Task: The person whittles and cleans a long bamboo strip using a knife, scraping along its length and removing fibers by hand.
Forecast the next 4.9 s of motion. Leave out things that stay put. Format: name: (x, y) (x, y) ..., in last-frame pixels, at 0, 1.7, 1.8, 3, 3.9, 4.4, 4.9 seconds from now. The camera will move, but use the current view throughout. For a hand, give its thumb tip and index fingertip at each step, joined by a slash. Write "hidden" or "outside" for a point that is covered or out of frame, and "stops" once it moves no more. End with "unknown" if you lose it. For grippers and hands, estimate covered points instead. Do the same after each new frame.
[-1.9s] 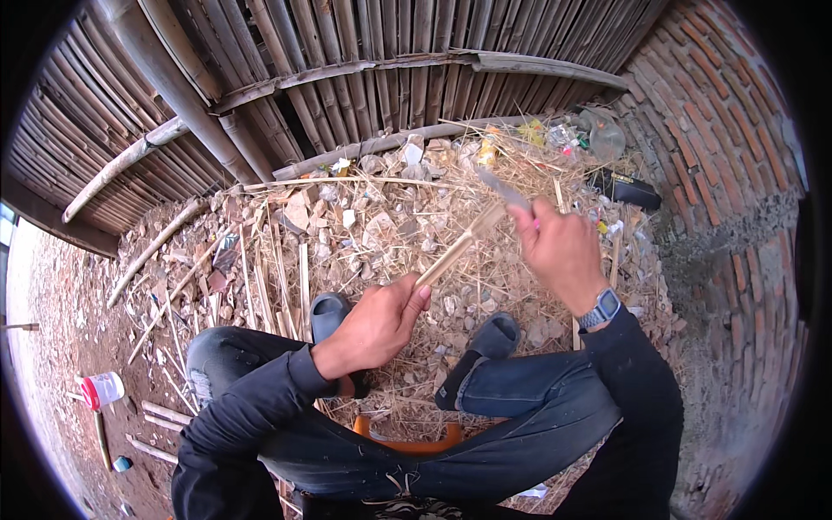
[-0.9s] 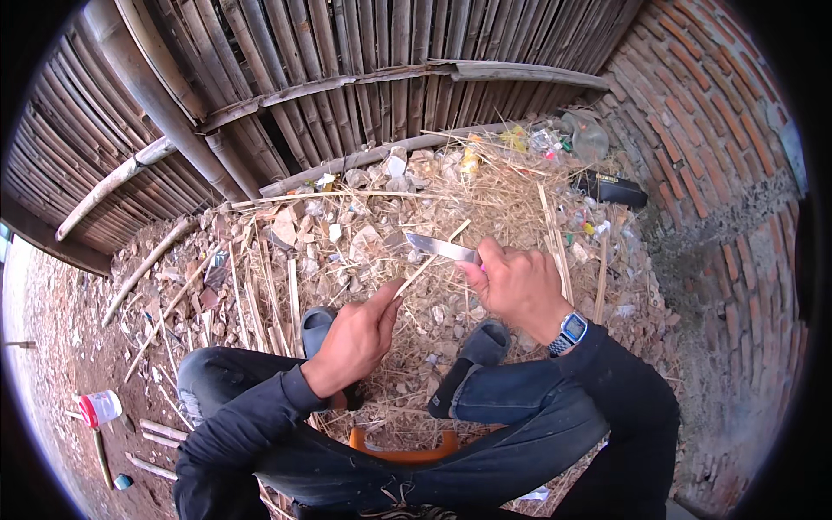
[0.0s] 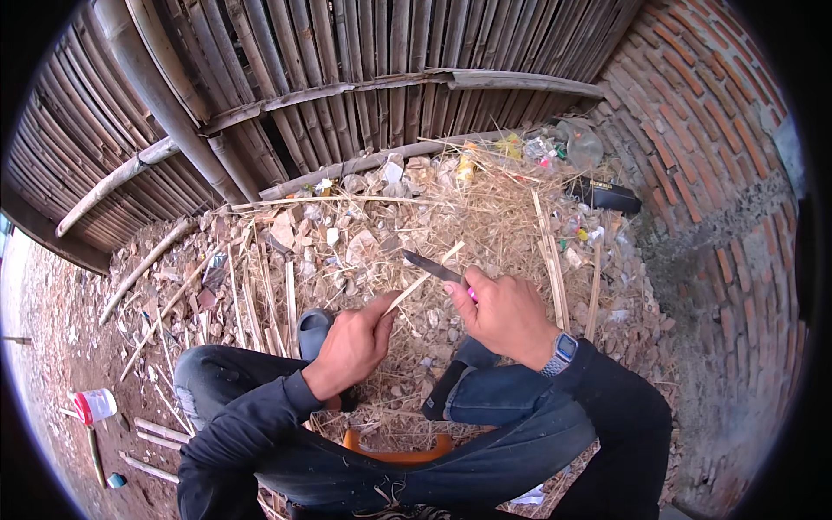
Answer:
long pale bamboo strip: (400, 298) (444, 233) (444, 233) (424, 230) (433, 236) (427, 245) (426, 252)
knife with pink handle: (455, 278) (615, 182) (611, 182) (520, 186) (525, 217) (508, 209) (522, 206)
left hand: (390, 315)/(396, 294) (351, 283)/(351, 272) (349, 283)/(350, 272) (357, 288)/(351, 293) (361, 293)/(355, 299) (355, 303)/(346, 308) (350, 309)/(342, 315)
right hand: (449, 288)/(475, 290) (616, 190)/(598, 203) (614, 191)/(597, 203) (521, 194)/(522, 210) (520, 216)/(530, 226) (517, 214)/(527, 227) (527, 218)/(537, 230)

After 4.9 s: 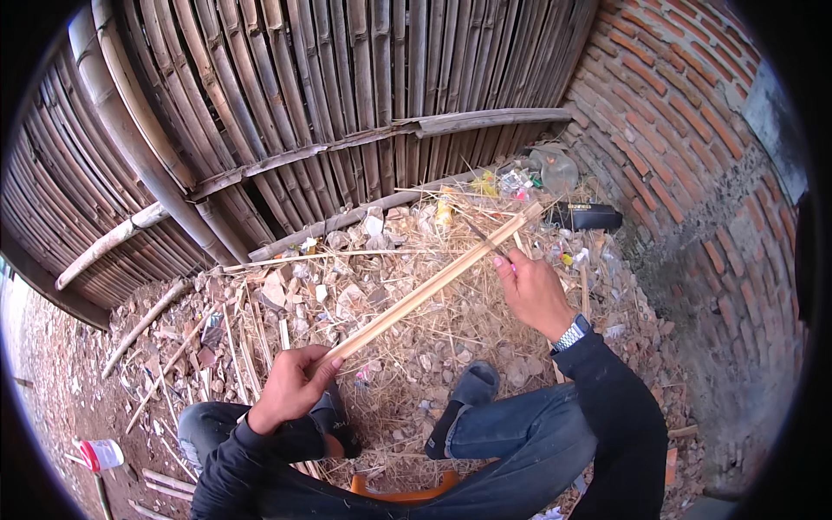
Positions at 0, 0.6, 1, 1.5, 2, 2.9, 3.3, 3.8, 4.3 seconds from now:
knife with pink handle: (494, 248) (517, 240) (517, 241) (518, 242) (447, 297) (427, 313) (438, 289) (497, 236) (509, 242)
left hand: (339, 363)/(332, 368) (338, 359)/(332, 366) (338, 360)/(332, 367) (339, 359)/(331, 367) (343, 361)/(332, 369) (362, 356)/(355, 361) (358, 357)/(350, 366) (349, 366)/(342, 369) (348, 364)/(342, 366)
right hand: (499, 260)/(512, 269) (519, 246)/(528, 260) (517, 248)/(526, 261) (515, 248)/(525, 261) (465, 295)/(469, 290) (426, 309)/(456, 313) (442, 283)/(470, 285) (487, 247)/(510, 258) (500, 252)/(519, 263)

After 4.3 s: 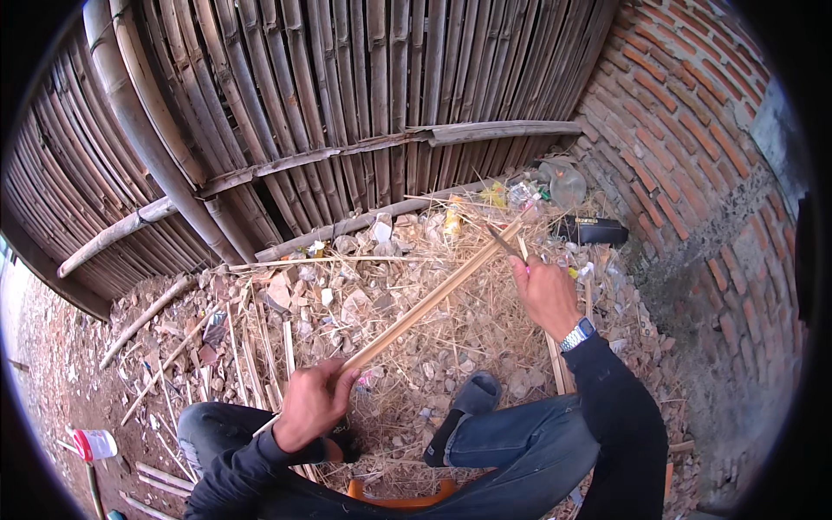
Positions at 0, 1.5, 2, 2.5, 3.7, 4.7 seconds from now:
long pale bamboo strip: (411, 317) (441, 310) (444, 300) (439, 291) (431, 274) (517, 254)
knife with pink handle: (515, 253) (524, 251) (526, 234) (530, 234) (400, 335) (591, 233)
left hand: (352, 370)/(345, 372) (375, 379)/(378, 391) (376, 377)/(389, 370) (368, 370)/(380, 355) (376, 356)/(392, 347) (289, 326)/(292, 321)
right hand: (506, 263)/(524, 274) (500, 262)/(499, 267) (532, 235)/(524, 258) (529, 233)/(522, 266) (406, 335)/(413, 350) (582, 215)/(580, 246)

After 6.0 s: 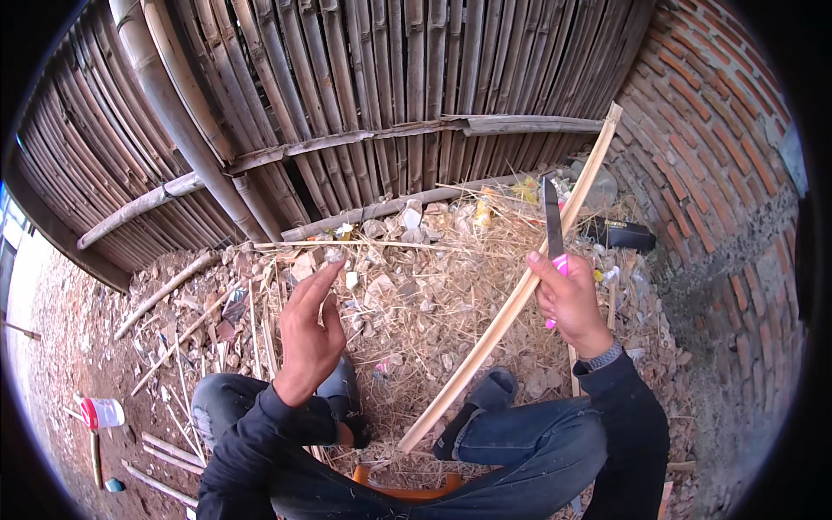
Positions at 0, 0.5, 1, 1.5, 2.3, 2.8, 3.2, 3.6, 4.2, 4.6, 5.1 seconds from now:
long pale bamboo strip: (526, 286) (545, 270) (480, 241) (474, 240) (484, 254) (450, 233) (425, 195) (305, 317) (373, 320) (370, 317) (365, 318)
knife with pink handle: (558, 257) (581, 243) (514, 292) (455, 337) (450, 339) (585, 239) (470, 304) (501, 309) (497, 291) (457, 326) (475, 299)
left hand: (344, 299)/(344, 271) (426, 389)/(430, 384) (423, 361)/(421, 379) (413, 358)/(410, 374) (407, 372)/(400, 387) (395, 358)/(405, 372) (434, 370)/(442, 345) (357, 344)/(336, 333) (359, 331)/(354, 346) (356, 324)/(351, 341) (353, 329)/(347, 342)
right hand: (534, 254)/(550, 286) (566, 232)/(564, 260) (519, 293)/(524, 317) (442, 351)/(471, 348) (457, 327)/(480, 331) (575, 241)/(571, 261) (436, 332)/(438, 326) (478, 318)/(475, 309) (492, 300)/(510, 311) (450, 336)/(471, 337) (470, 311)/(488, 317)

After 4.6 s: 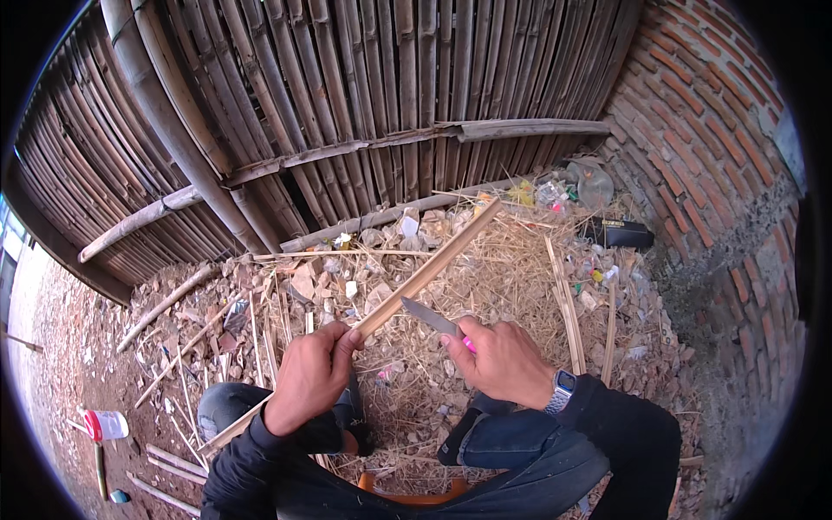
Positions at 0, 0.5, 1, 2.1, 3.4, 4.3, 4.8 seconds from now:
long pale bamboo strip: (368, 325) (363, 327) (360, 331) (363, 327) (413, 320) (437, 269) (430, 255)
knife with pink handle: (455, 331) (472, 305) (494, 286) (525, 264) (557, 226) (547, 243) (520, 259)
left hand: (354, 333)/(350, 350) (351, 337)/(346, 351) (349, 338)/(345, 354) (344, 341)/(340, 362) (370, 356)/(366, 366) (348, 347)/(345, 357) (351, 344)/(345, 356)
right hand: (448, 342)/(469, 342) (468, 316)/(486, 321) (482, 297)/(500, 311) (522, 266)/(534, 283) (519, 233)/(524, 243) (547, 246)/(545, 211) (520, 266)/(510, 228)

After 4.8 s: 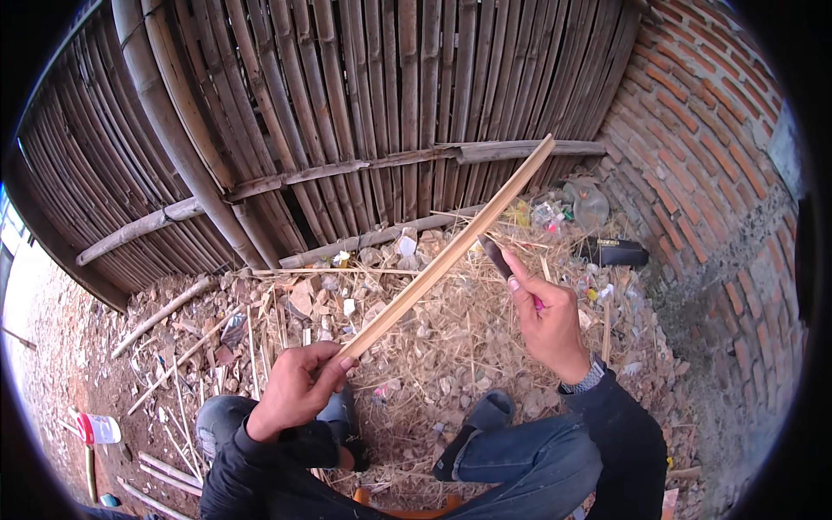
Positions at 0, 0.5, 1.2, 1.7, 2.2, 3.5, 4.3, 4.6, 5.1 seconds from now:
long pale bamboo strip: (429, 277) (430, 281) (427, 274) (425, 271) (425, 267) (482, 259) (478, 248) stops
knife with pink handle: (515, 281) (478, 319) (485, 296) (474, 304) (456, 323) (526, 296) (536, 280) (492, 314) (506, 294)
left hand: (351, 361)/(345, 373) (357, 362)/(352, 370) (362, 361)/(358, 371) (363, 360)/(361, 371) (363, 357)/(365, 368) (389, 380)/(385, 382) (381, 374)/(379, 382) stops
right hand: (515, 288)/(506, 252) (484, 314)/(472, 280) (480, 316)/(468, 278) (475, 322)/(464, 284) (455, 347)/(442, 345) (528, 296)/(536, 316) (528, 285)/(533, 312) (495, 313)/(507, 335) (502, 300)/(512, 324)

